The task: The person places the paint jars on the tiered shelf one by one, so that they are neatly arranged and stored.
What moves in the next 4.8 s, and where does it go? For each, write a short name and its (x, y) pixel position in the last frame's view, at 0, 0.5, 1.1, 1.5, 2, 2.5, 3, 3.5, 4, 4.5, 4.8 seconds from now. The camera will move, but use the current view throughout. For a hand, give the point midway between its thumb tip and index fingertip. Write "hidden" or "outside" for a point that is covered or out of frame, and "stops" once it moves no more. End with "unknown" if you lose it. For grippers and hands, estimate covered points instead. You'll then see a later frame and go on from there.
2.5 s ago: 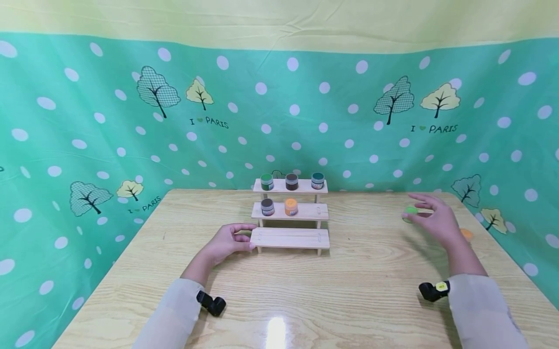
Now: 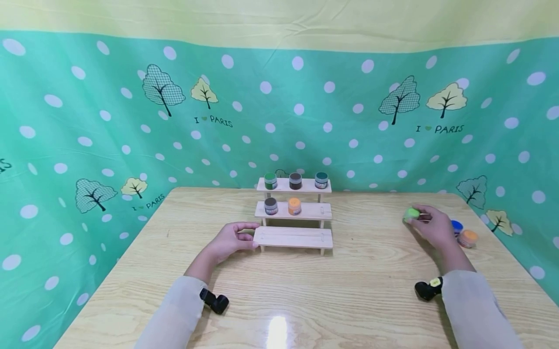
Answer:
light green paint jar: (411, 215) (405, 212) (395, 210) (385, 210) (374, 211) (361, 214) (345, 211) (333, 209) (326, 207) (323, 205) (321, 205)
right hand: (411, 212) (404, 210) (394, 208) (384, 209) (372, 211) (359, 214) (342, 212) (329, 209) (321, 207) stops

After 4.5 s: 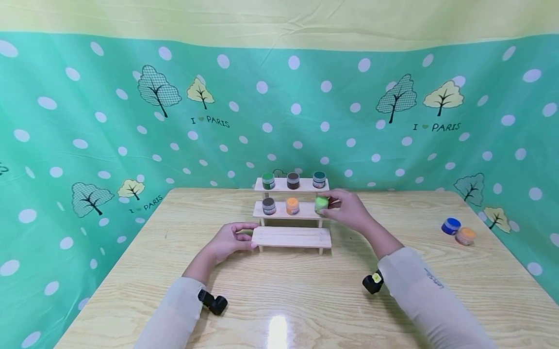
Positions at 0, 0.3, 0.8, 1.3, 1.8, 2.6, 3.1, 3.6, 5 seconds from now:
right hand: (317, 205) (316, 206) (322, 203) (330, 205) (342, 208) (362, 211) (378, 212) (396, 215) (450, 225)

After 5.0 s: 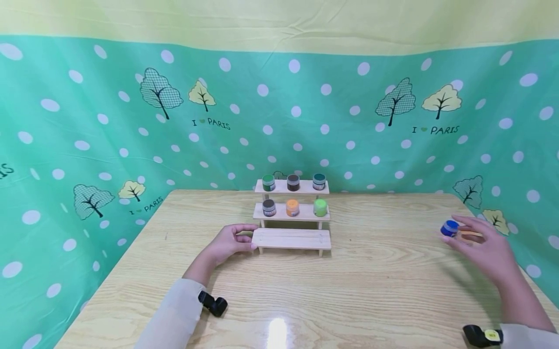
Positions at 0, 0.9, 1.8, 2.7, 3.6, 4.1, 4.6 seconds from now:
orange paint jar: (466, 236) (466, 236) (465, 239) (457, 236) (426, 228) (409, 230) (387, 232)
right hand: (449, 227) (468, 231) (461, 233) (454, 233) (423, 226) (403, 228) (382, 231)

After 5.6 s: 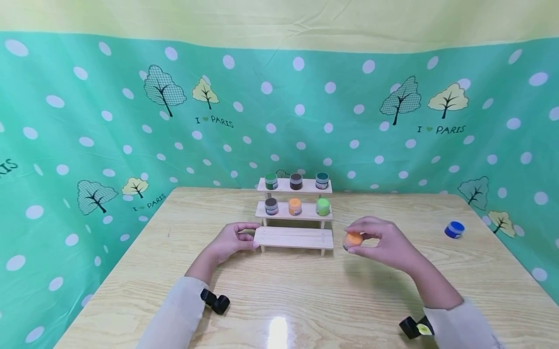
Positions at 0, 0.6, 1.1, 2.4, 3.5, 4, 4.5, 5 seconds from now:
orange paint jar: (352, 240) (333, 242) (319, 235) (289, 233) (283, 234) stops
right hand: (345, 244) (326, 244) (311, 237) (280, 235) (278, 234) (292, 230) (307, 229) (331, 227)

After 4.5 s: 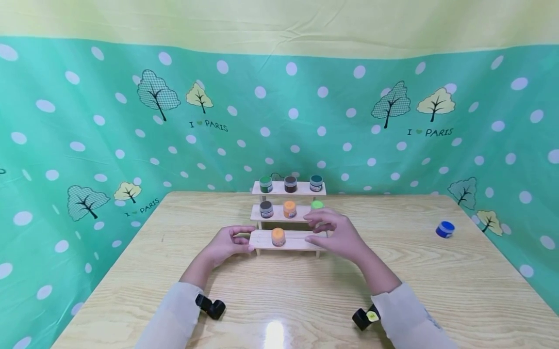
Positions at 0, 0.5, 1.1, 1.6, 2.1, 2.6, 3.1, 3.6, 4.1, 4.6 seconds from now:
right hand: (302, 230) (325, 228) (354, 224) (377, 224) (397, 225) (419, 225) (431, 225) (441, 225) (447, 225) (449, 227)

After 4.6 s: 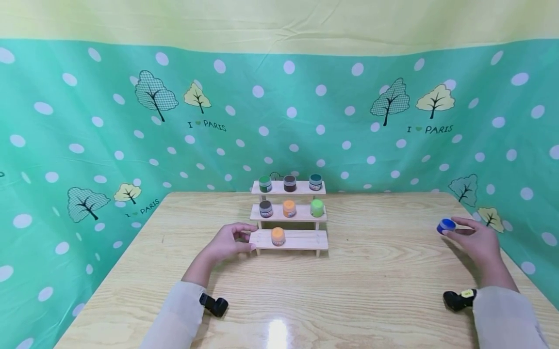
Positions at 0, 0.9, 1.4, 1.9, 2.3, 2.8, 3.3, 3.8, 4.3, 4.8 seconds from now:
blue paint jar: (446, 227) (446, 226) (440, 223) (427, 219) (416, 220) (405, 220) (392, 222) (376, 227) (356, 231) (339, 238)
right hand: (450, 225) (448, 225) (441, 221) (429, 218) (419, 219) (408, 218) (395, 221) (377, 227) (357, 232) (338, 238)

